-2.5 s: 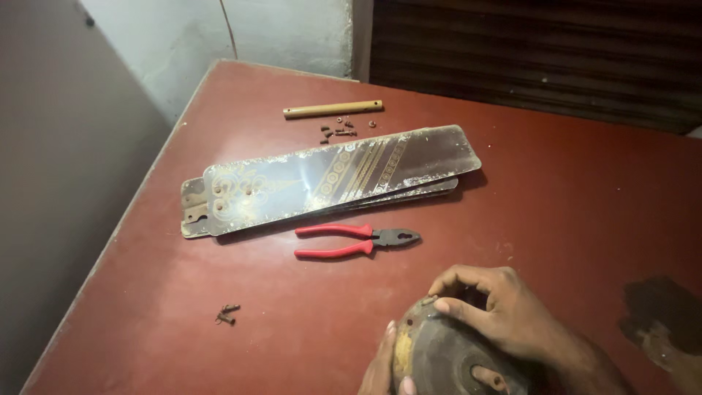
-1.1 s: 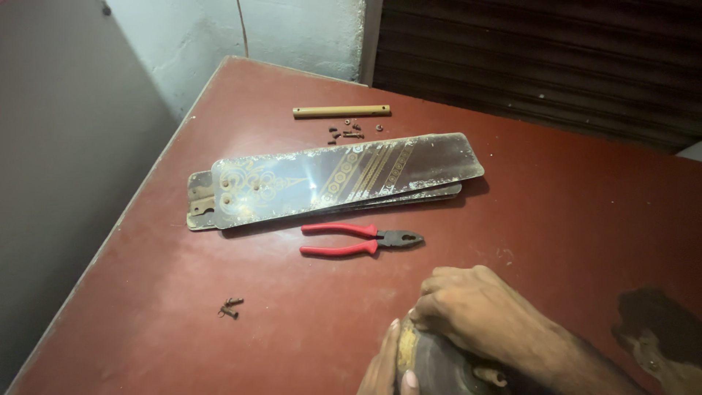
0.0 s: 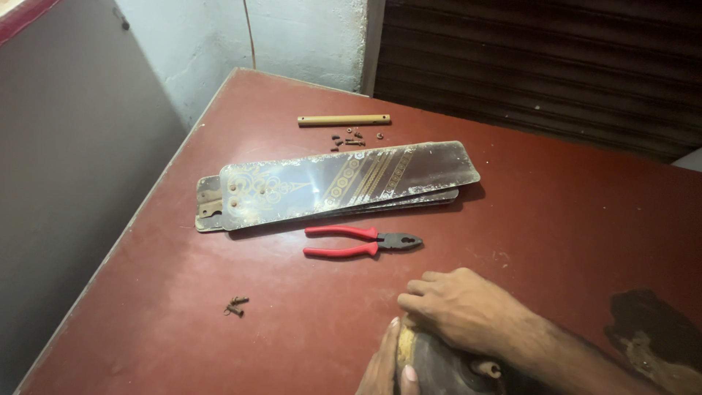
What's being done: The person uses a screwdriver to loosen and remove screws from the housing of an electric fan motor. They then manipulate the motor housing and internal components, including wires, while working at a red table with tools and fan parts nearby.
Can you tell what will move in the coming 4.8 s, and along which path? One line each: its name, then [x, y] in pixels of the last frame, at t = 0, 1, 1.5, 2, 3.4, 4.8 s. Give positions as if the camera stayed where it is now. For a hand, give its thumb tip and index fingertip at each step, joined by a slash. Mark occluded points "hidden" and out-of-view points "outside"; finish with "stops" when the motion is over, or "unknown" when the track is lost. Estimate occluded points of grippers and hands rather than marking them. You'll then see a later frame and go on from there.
left hand: [408, 367]/[389, 326] [403, 364]/[386, 323] [404, 363]/[387, 324] [400, 361]/[386, 323] [436, 351]/[386, 317] [451, 372]/[433, 332]
right hand: [408, 322]/[417, 310] [420, 326]/[421, 320] [416, 325]/[417, 313] [427, 296]/[425, 284] [434, 292]/[441, 297] [437, 292]/[443, 297]

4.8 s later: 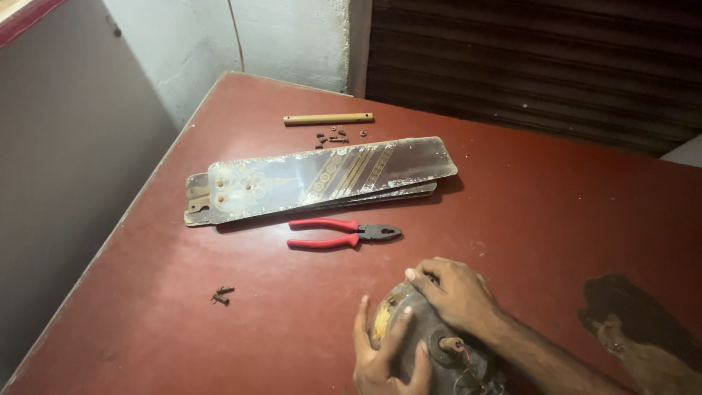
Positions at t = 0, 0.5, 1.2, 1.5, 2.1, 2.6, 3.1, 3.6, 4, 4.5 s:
left hand: [423, 347]/[406, 310] [423, 370]/[412, 303] [416, 358]/[408, 300] [418, 360]/[410, 302] [409, 357]/[402, 299] [419, 372]/[400, 301] [410, 347]/[395, 301] [407, 342]/[390, 301] [412, 344]/[395, 302] [410, 340]/[387, 297]
right hand: [410, 273]/[418, 279] [410, 271]/[418, 280] [408, 283]/[405, 274] [403, 295]/[397, 285] [395, 289]/[395, 286] [395, 297]/[393, 284] [398, 300]/[405, 293] [395, 299]/[401, 298] [403, 300]/[408, 296] [389, 300]/[394, 299]

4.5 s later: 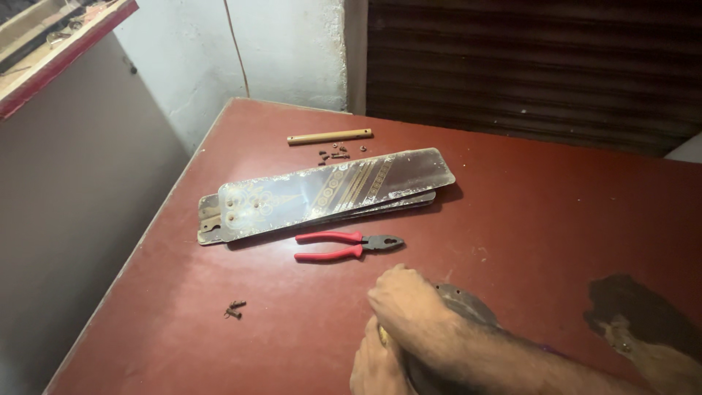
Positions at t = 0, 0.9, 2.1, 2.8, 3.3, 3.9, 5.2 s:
purple-handled screwdriver: hidden [608, 393] [608, 393] [602, 381] [627, 296] [440, 300] [423, 295]
left hand: [414, 348]/[390, 306] outside/[404, 302] outside/[378, 313] outside/[377, 315] outside/[368, 320] [419, 386]/[366, 321] outside/[368, 325]
right hand: [391, 309]/[396, 307] [511, 331]/[514, 322] [506, 351]/[496, 336] [561, 373]/[565, 345] [624, 271]/outside [451, 275]/[494, 227] [455, 262]/[471, 224]

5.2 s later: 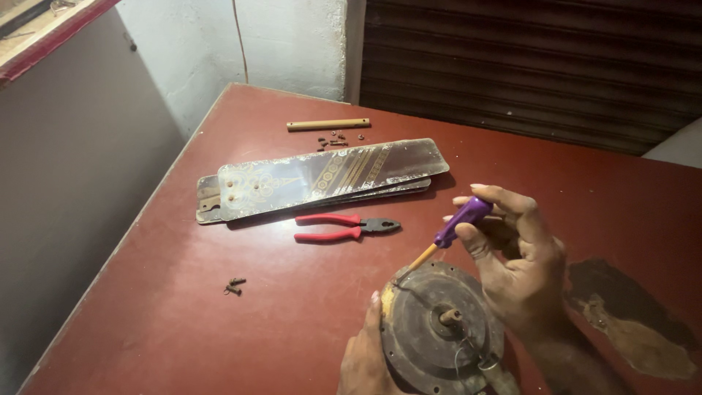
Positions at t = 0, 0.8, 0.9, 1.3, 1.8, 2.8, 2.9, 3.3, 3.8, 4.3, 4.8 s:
purple-handled screwdriver: [441, 239] [426, 238] [424, 240] [425, 240] [427, 239] [430, 243] [429, 245] [431, 247] [431, 255] [435, 265] [431, 259]
left hand: [424, 372]/[368, 300] [427, 380]/[368, 295] [434, 387]/[374, 295] [434, 384]/[370, 297] [435, 384]/[368, 297] [416, 363]/[365, 298] [414, 360]/[367, 296] [428, 374]/[370, 299] [457, 381]/[367, 300] outside/[368, 296] outside/[370, 298]
right hand: [461, 227]/[476, 192] [441, 227]/[432, 184] [434, 231]/[420, 194] [434, 229]/[429, 195] [433, 226]/[437, 192] [433, 231]/[450, 203] [431, 233]/[450, 207] [434, 237]/[450, 207] [432, 248]/[449, 221] [435, 261]/[453, 237] [440, 254]/[443, 227]

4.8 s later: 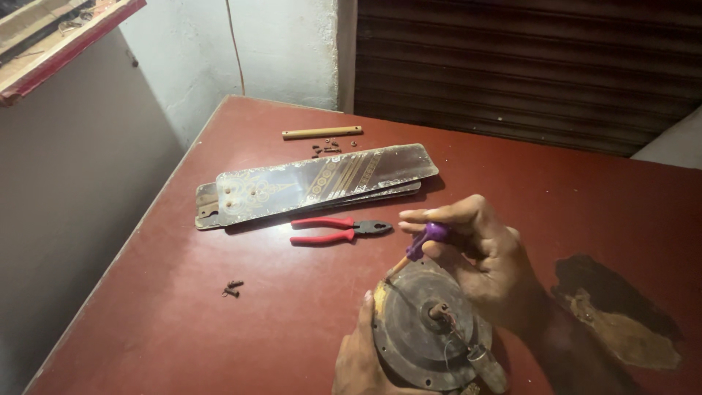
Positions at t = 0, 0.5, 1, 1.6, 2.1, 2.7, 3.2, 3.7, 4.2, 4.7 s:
round grey fan motor: [432, 324] [433, 323] [432, 321] [430, 326] [436, 323] [438, 319] [437, 320] [437, 318] [428, 313] [429, 309]
purple-handled screwdriver: [415, 251] [411, 232] [420, 228] [569, 225] [558, 305] [554, 332] [543, 337] [533, 302] stops
small dark screw: [386, 281] [387, 282] [387, 282] [438, 262] [438, 262] [438, 262] [438, 262] [438, 262] [438, 262] hidden
left hand: [449, 387]/[363, 296] [407, 358]/[362, 295] [410, 363]/[360, 297] [422, 379]/[356, 299] [414, 388]/[387, 271] [384, 352]/[364, 261] [391, 373]/[393, 355] [397, 351]/[404, 332] [374, 287]/[376, 289] [381, 293]/[383, 304]
right hand: [424, 247]/[427, 223] [426, 234]/[423, 211] [419, 237]/[436, 205] [613, 190]/[631, 171] [510, 294]/[516, 278] [501, 318]/[511, 303] [500, 324]/[503, 307] [497, 294]/[495, 279] [473, 332]/[481, 338] [416, 241]/[418, 244]

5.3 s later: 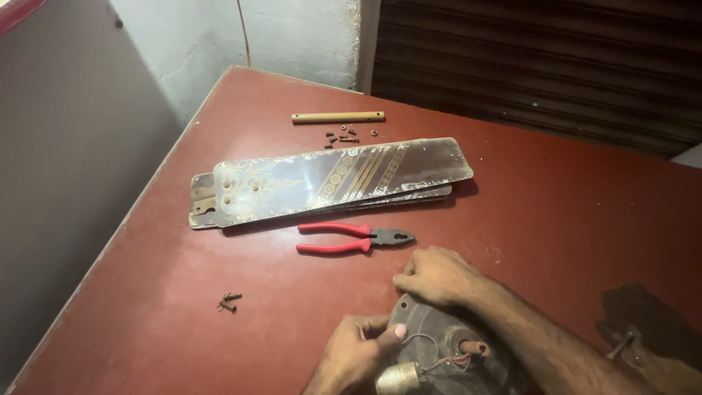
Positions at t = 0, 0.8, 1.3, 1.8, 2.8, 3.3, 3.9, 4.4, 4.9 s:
round grey fan motor: [452, 353] [453, 352] [453, 357] [461, 357] [461, 358] [458, 355] [461, 361] [471, 371] [471, 371]
small dark screw: [228, 306] [228, 306] [228, 306] [228, 306] hidden hidden [328, 300] [434, 345] [450, 353]
left hand: [403, 329]/[410, 331] [404, 326]/[405, 333] [404, 338]/[400, 339] [284, 311]/[272, 304] [229, 300]/[223, 291] [232, 296]/[228, 293] [323, 311]/[333, 311] [426, 356]/[442, 348] [447, 374]/[450, 356]
right hand: [403, 284]/[415, 291] [405, 280]/[422, 289] [406, 290]/[423, 299] [402, 270]/[415, 286] [471, 266]/[470, 281] [492, 275]/[484, 288] [497, 286]/[489, 298] [452, 385]/[460, 348] [472, 385]/[475, 361]

